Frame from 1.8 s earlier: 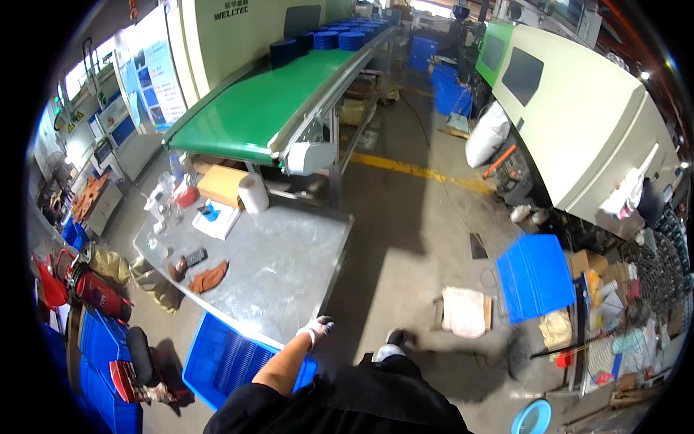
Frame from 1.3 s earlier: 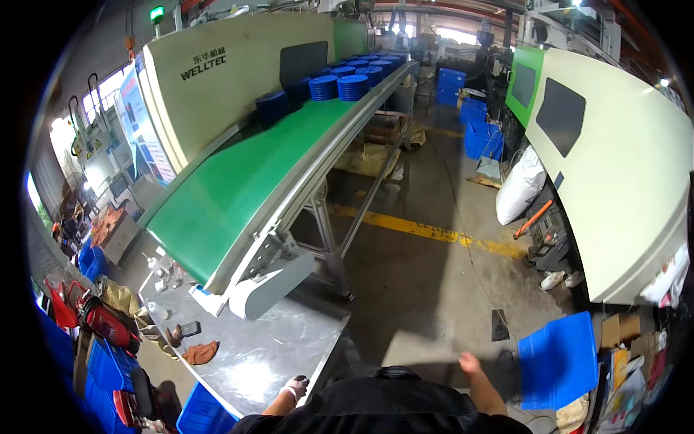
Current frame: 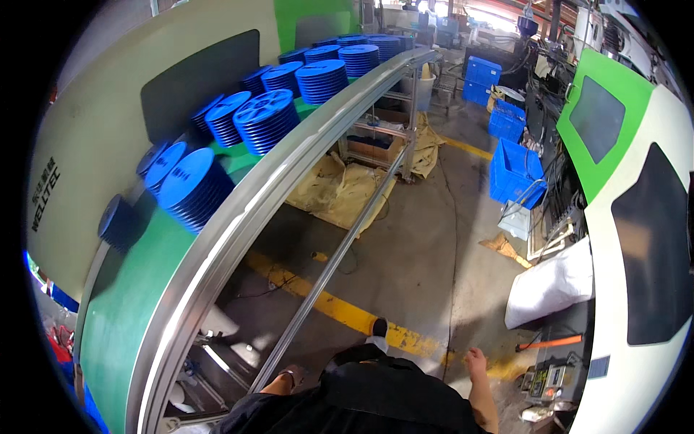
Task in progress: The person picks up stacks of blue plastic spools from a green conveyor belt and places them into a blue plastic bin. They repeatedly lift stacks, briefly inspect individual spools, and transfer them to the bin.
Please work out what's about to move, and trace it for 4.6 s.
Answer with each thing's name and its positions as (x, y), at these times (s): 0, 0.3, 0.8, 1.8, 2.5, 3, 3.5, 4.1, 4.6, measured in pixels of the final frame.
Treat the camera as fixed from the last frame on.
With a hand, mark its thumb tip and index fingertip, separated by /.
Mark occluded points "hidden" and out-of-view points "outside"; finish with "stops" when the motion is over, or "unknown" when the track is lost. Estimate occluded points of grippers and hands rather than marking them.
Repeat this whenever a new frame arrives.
stack of blue plastic spools: (359, 60) (359, 60) (359, 60) (350, 65) (337, 34) (308, 41) (326, 31) (345, 66) (352, 64)
left hand: (303, 380)/(304, 378) (349, 324)/(347, 322) (409, 124)/(405, 122) (335, 52)/(334, 59) (326, 19)/(329, 22) (286, 50)/(281, 41) (311, 20)/(315, 22) (330, 58)/(329, 64) (338, 54)/(335, 62)
right hand: (467, 354)/(469, 349) (463, 318)/(464, 319) (490, 244)/(489, 246) (363, 44)/(353, 56) (349, 18)/(338, 24) (321, 23)/(310, 32) (337, 18)/(326, 24) (354, 46)/(344, 58) (361, 44)/(351, 56)

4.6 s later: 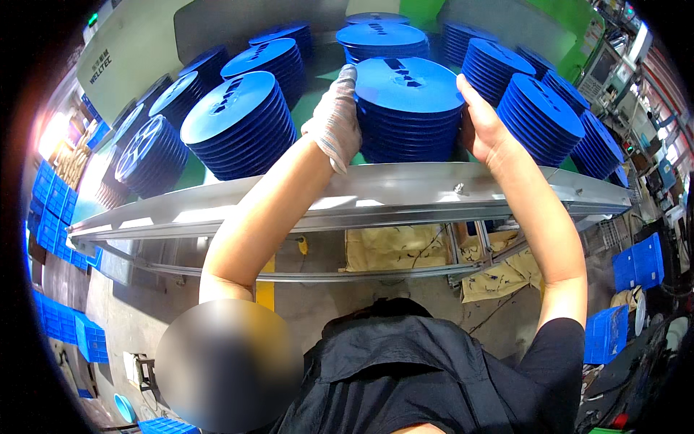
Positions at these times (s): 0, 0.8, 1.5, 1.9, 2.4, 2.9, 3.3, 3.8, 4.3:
blue plastic spool: (381, 35) (377, 35) (607, 105) (480, 323) (472, 345) (493, 313) (498, 319) (504, 326) hidden
left hand: (355, 68)/(371, 80) (342, 67)/(334, 76) (353, 68)/(345, 68) (348, 72)/(342, 47) (319, 180)/(304, 142) (278, 192)/(225, 176) (178, 139)/(159, 133) (166, 143)/(148, 144) (182, 138)/(156, 147)
right hand: (460, 72)/(433, 85) (413, 49)/(395, 29) (637, 165)/(632, 153) (498, 331)/(496, 329) (481, 344)/(479, 344) (491, 325)/(490, 324) (500, 324)/(498, 326) (510, 324)/(507, 330) (534, 244)/(540, 240)

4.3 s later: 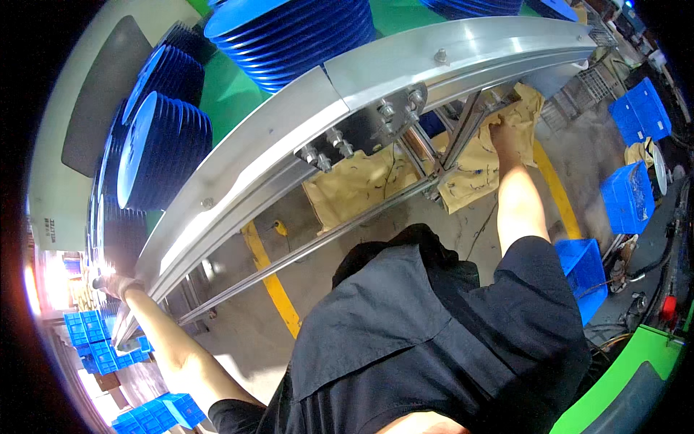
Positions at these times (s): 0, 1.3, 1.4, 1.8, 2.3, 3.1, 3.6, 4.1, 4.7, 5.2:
stack of blue plastic spools: (472, 7) (472, 7) (472, 7) (472, 7) outside outside outside outside outside outside
left hand: (107, 261)/(101, 277) (112, 314)/(100, 317) (133, 304)/(99, 293) outside outside unknown
right hand: (489, 128)/(496, 119) (452, 191)/(453, 181) (470, 155)/(465, 142) outside outside unknown

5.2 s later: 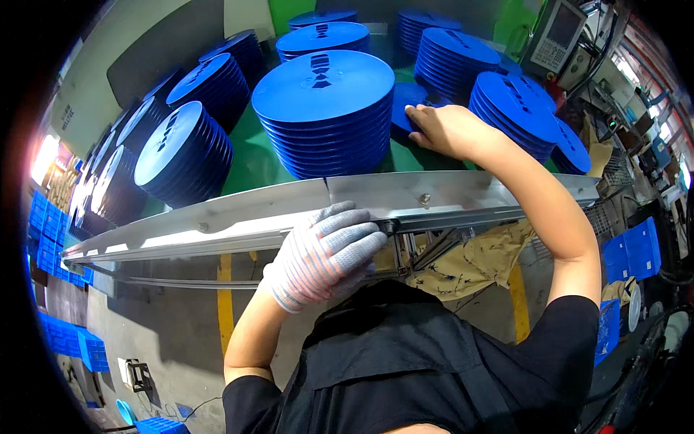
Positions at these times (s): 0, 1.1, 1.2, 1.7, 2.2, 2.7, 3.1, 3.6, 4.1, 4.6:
stack of blue plastic spools: (514, 115) (514, 115) (514, 115) (514, 115) (514, 115) (514, 115) (514, 115) (514, 115) (508, 130) (480, 130)
blue plastic spool: (418, 111) (636, 249) (581, 280) (464, 311) hidden hidden hidden hidden hidden hidden
blue plastic spool: (516, 104) (516, 104) (516, 104) (516, 104) (516, 104) (522, 105) (564, 103) (519, 110) (512, 110) (494, 107)
stack of blue plastic spools: (324, 113) (324, 113) (324, 113) (322, 119) (309, 112) (331, 108) (319, 111) stops
left hand: (364, 263)/(385, 237) (174, 167)/(171, 134) (176, 137)/(184, 117) (216, 89)/(231, 95) (228, 120)/(216, 104) (222, 92)/(256, 83) stops
right hand: (419, 136)/(415, 110) (610, 274)/(617, 254) (566, 309)/(568, 300) (478, 311)/(472, 311) (443, 266)/(441, 258) (527, 147)/(542, 125) (595, 145)/(596, 143) (567, 132)/(566, 153) (561, 106)/(532, 107) (536, 112)/(523, 113)

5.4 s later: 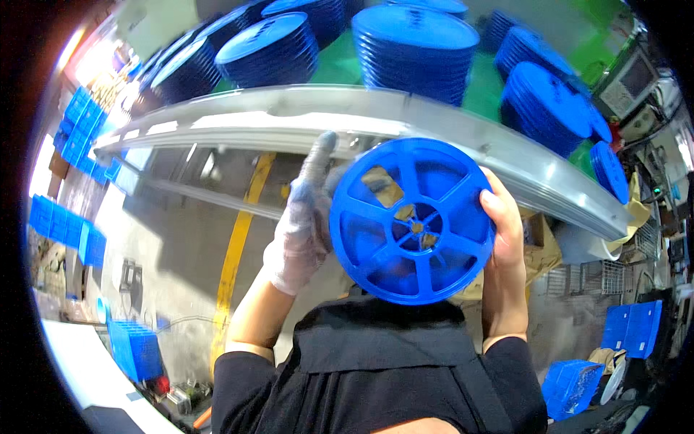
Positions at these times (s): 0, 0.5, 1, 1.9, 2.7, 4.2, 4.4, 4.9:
blue plastic spool: (412, 221) (277, 286) (241, 294) (236, 307) (237, 314) (249, 309) stops
left hand: (296, 182)/(332, 139) (174, 303)/(196, 275) (169, 321)/(184, 297) (185, 340)/(198, 316) (183, 351)/(197, 323) (194, 352)/(203, 327) stops
right hand: (490, 193)/(463, 168) (287, 230)/(263, 237) (249, 268)/(246, 269) (241, 294)/(239, 296) (243, 300)/(242, 304) stops

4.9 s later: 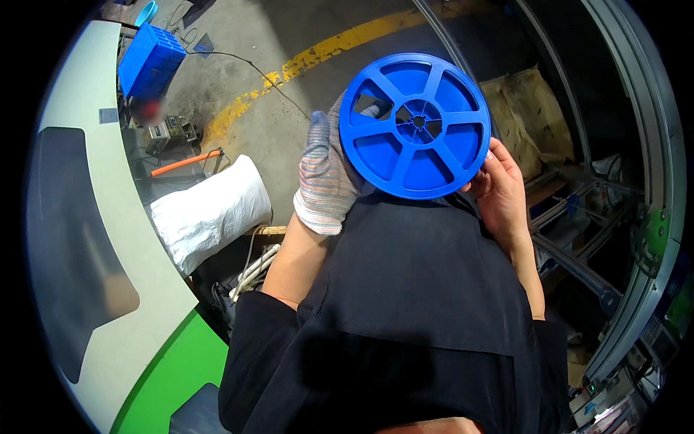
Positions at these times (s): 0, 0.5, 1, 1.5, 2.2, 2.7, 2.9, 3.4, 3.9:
blue plastic spool: (414, 126) (421, 126) (429, 116) (398, 137) (400, 142) (406, 146) (408, 150) (417, 160) (423, 149)
left hand: (311, 110)/(355, 91) (311, 110)/(359, 93) (313, 102)/(366, 89) (296, 106)/(338, 75) (309, 116)/(348, 94) (313, 111)/(338, 89) (391, 137)/(392, 91) (387, 116)/(388, 91) (343, 115)/(367, 109)
right hand: (488, 147)/(472, 141) (493, 151)/(478, 144) (499, 150)/(488, 134) (483, 149)/(486, 117) (480, 151)/(465, 139) (482, 150)/(466, 141) (480, 150)/(464, 141) (485, 157)/(468, 148) (490, 153)/(474, 144)

